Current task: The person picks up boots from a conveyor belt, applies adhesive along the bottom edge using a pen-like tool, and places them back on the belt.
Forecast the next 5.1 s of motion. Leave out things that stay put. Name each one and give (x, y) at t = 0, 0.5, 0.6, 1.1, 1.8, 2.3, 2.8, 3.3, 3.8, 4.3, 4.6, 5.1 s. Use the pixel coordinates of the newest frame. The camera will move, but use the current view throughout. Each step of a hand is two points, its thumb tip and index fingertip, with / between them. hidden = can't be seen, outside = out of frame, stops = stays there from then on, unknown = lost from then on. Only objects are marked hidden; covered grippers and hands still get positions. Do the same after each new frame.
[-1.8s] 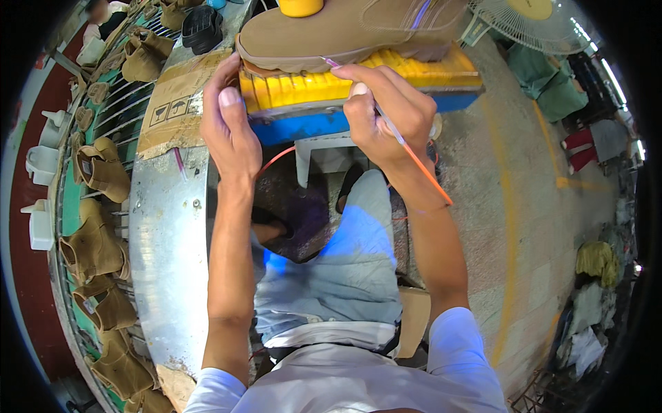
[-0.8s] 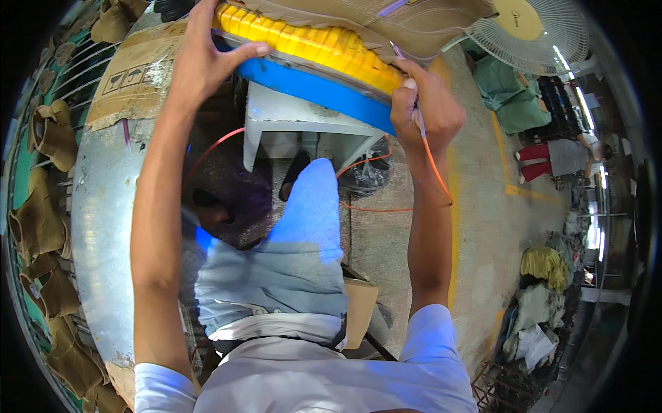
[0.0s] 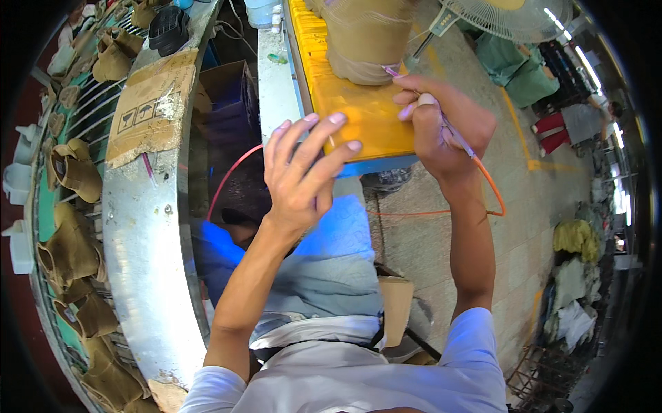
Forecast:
pen-like tool with orange tube: (439, 116) (398, 120) (380, 110) (397, 84) (448, 122) (529, 136) (447, 92) (429, 66) (393, 77) (334, 102) (284, 128) (210, 167)
yellow and blue rotating platform: (357, 103) (298, 100) (301, 90) (341, 77) (345, 79) (335, 80) (334, 89) (353, 72) stops
tan zip boot upper: (367, 31) (364, 29) (359, 27) (378, 12) (392, 33) (404, 15) (421, 8) outside (87, 82) (42, 133) (42, 133) hidden
tan rubber sole: (364, 72) (336, 63) (330, 59) (366, 44) (391, 56) (402, 60) (383, 66) (366, 39) (357, 25) (341, 50) (99, 132) hidden
left hand: (332, 159)/(349, 143) (232, 112)/(243, 100) (217, 95)/(228, 80) (233, 63)/(225, 50) (222, 45)/(231, 33) (225, 34)/(234, 26) (339, 118)/(334, 103) unknown
right hand: (421, 96)/(404, 81) (376, 95)/(367, 78) (365, 89)/(355, 71) (385, 69)/(379, 49) (443, 104)/(439, 84) (528, 132)/(516, 106) (431, 76)/(428, 50) (398, 59)/(412, 30) (405, 63)/(424, 37) (404, 86)/(411, 43) (227, 171)/(227, 78) (244, 243)/(232, 160)

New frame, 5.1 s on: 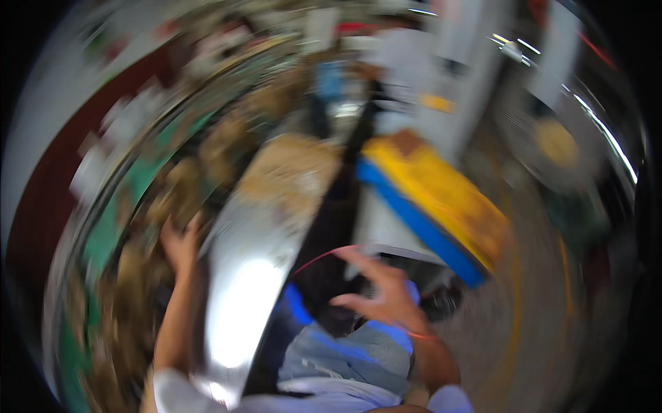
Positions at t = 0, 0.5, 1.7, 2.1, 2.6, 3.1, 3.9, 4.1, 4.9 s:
pen-like tool with orange tube: (325, 250) (278, 259) hidden hidden hidden hidden hidden hidden hidden
tan zip boot upper: hidden hidden (400, 302) (404, 317) (403, 319) (400, 321) (382, 328) (378, 323) (423, 142)
tan rubber sole: hidden hidden (376, 330) (368, 301) (376, 331) (373, 328) (364, 336) (362, 336) (401, 168)
left hand: (186, 217)/(168, 214) (200, 198)/(196, 194) (359, 295)/(388, 291) (368, 295)/(390, 294) (386, 300)/(383, 288) (381, 296)/(378, 283) (366, 292)/(363, 277) (353, 283)/(352, 276) (363, 104)/(370, 110)
right hand: (331, 303)/(338, 249) (269, 298)/(273, 248) (408, 329)/(422, 315) (414, 347)/(422, 340) (411, 359)/(429, 343) (407, 367)/(434, 346) (391, 381)/(417, 360) (387, 374)/(410, 352) (444, 189)/(453, 169)

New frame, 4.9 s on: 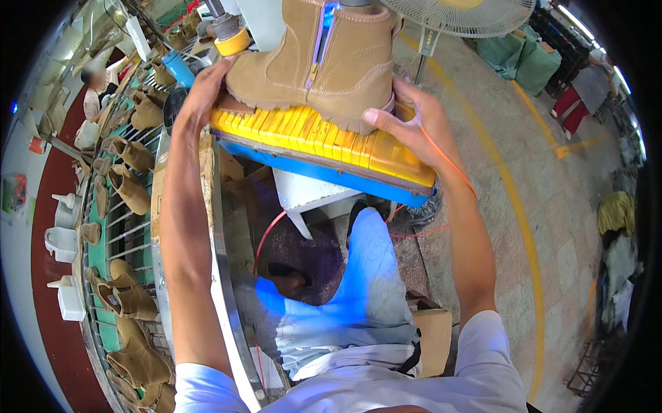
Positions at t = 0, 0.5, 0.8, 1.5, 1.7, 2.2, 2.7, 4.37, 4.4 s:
pen-like tool with orange tube: hidden (435, 103) (448, 242) (453, 276) (458, 283) (440, 298) (354, 244) (417, 172) (415, 174)
yellow and blue rotating platform: (323, 147) (315, 156) (328, 210) (368, 174) (365, 175) (363, 200) (304, 205) (354, 169) (353, 171)
tan zip boot upper: (321, 64) (294, 83) (299, 170) (382, 133) (378, 136) (337, 164) (269, 192) (346, 112) (344, 116)
tan rubber sole: (305, 108) (294, 126) (309, 196) (383, 159) (377, 163) (342, 189) (275, 206) (351, 137) (348, 140)
left hand: (230, 57)/(248, 57) (205, 96)/(216, 97) (316, 248)/(296, 241) (431, 252)/(436, 229) (427, 257)/(431, 239) (378, 269)/(378, 260) (256, 243)/(250, 236) (356, 227)/(364, 212) (349, 228)/(358, 213)
right hand: (367, 117)/(375, 82) (419, 113)/(425, 78) (448, 241)/(426, 209) (432, 255)/(416, 241) (441, 263)/(421, 234) (425, 279)/(396, 249) (330, 223)/(307, 211) (385, 158)/(377, 150) (386, 159)/(373, 151)

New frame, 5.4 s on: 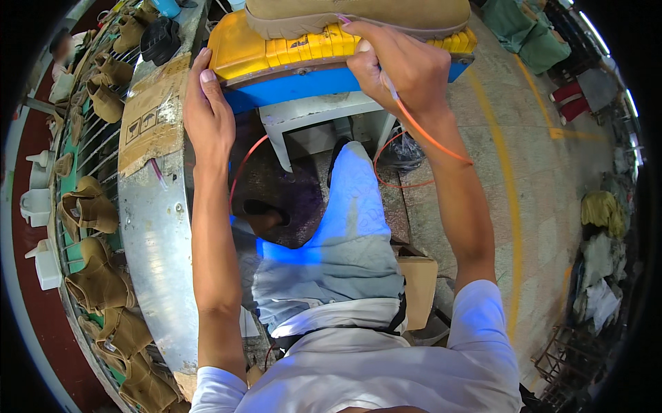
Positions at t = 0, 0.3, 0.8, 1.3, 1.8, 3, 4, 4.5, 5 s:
pen-like tool with orange tube: (376, 64) (386, 74) (440, 95) (538, 93) (434, 43) hidden (306, 130) (118, 263) hidden
yellow and blue rotating platform: (331, 62) (335, 61) (342, 65) (335, 63) (349, 63) (321, 50) stops
tan zip boot upper: (352, 10) (359, 14) (373, 12) outside outside (62, 193) (62, 193) (62, 193) hidden
tan rubber sole: (346, 28) (354, 27) (373, 28) (383, 27) (382, 29) (304, 8) hidden hidden hidden
tan zip boot upper: hidden hidden hidden hidden hidden (87, 249) (94, 254) (57, 252) (374, 135)
tan rubber sole: hidden hidden hidden hidden hidden hidden (128, 264) (113, 266) (313, 172)
left hand: (207, 70)/(210, 53) (206, 71)/(209, 51) (198, 62)/(208, 43) (196, 62)/(205, 45) outside (76, 120)/(79, 111) (109, 262)/(103, 268) (96, 245)/(72, 278) (238, 118)/(291, 67)
right hand: (371, 44)/(351, 25) (381, 53)/(364, 33) (436, 75)/(426, 55) (536, 89)/(518, 59) (399, 31)/(405, 5) (402, 23)/outside (276, 165)/(258, 138) (134, 317)/(82, 243) (395, 182)/(416, 133)

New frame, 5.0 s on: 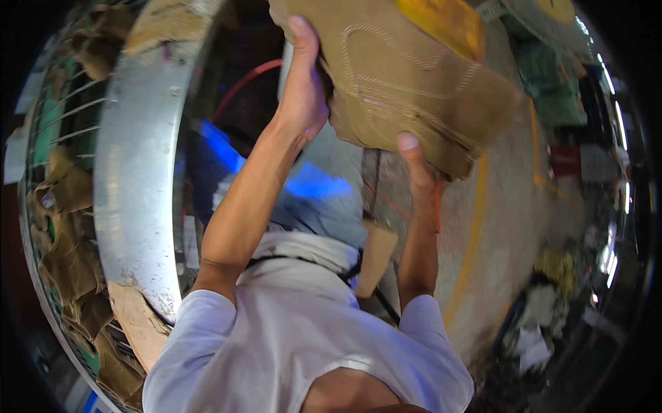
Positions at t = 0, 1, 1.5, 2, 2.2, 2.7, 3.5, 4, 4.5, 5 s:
pen-like tool with orange tube: hidden hidden hidden hidden hidden hidden (458, 11) (505, 118) (450, 146) (495, 162)
yellow and blue rotating platform: (445, 26) (445, 26) (445, 26) (445, 26) (445, 26) (445, 26) (445, 26) (343, 41) (381, 60) (379, 58)
tan zip boot upper: (398, 83) (361, 165) (346, 176) (340, 158) (359, 108) outside outside outside (429, 39) (428, 39)
tan rubber sole: (329, 98) (330, 173) (326, 192) (320, 174) (330, 126) outside outside (335, 12) (417, 55) (413, 54)
left hand: (290, 18)/(341, 6) (345, 125)/(340, 108) (333, 126)/(333, 111) (301, 108)/(303, 106) (282, 36)/(286, 27) outside outside (290, 21)/outside (440, 154)/(461, 125) (434, 151)/(451, 131)
right hand: (400, 132)/(429, 100) (369, 223)/(392, 207) (352, 240)/(367, 225) (353, 221)/(366, 206) (388, 180)/(411, 154) (422, 14)/outside (423, 4)/outside (503, 105)/(499, 76) (434, 113)/(430, 89) (476, 130)/(476, 96)

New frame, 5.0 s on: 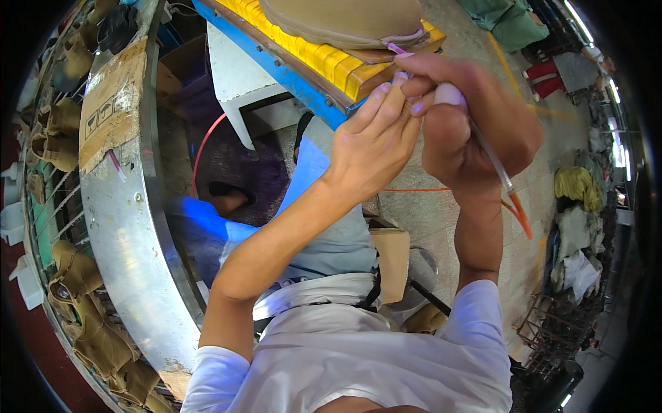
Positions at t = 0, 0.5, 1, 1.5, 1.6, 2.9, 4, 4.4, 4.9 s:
pen-like tool with orange tube: (471, 124) (464, 146) (352, 114) (306, 15) (304, 11) (397, 15) (332, 6) (375, 14) (442, 48)
yellow and blue rotating platform: (321, 57) (309, 74) (253, 90) (271, 38) (272, 35) (294, 30) (277, 30) (286, 30) (281, 40)
tan zip boot upper: (346, 17) (304, 28) (231, 31) outside outside outside outside outside outside
tan rubber sole: (341, 39) (302, 53) (232, 60) outside outside outside outside outside (293, 6)
left hand: (408, 130)/(416, 101) (363, 137)/(371, 117) (258, 131)/(265, 119) (147, 71)/(132, 65) (157, 58)/(132, 56) (359, 93)/(366, 69) (173, 29)/(173, 20) (159, 29)/(172, 19) (158, 3)/outside
right hand: (429, 97)/(417, 53) (424, 128)/(394, 64) (327, 87)/(292, 63) (283, 6)/outside (288, 4)/outside (368, 1)/outside outside outside (431, 31)/(425, 11)

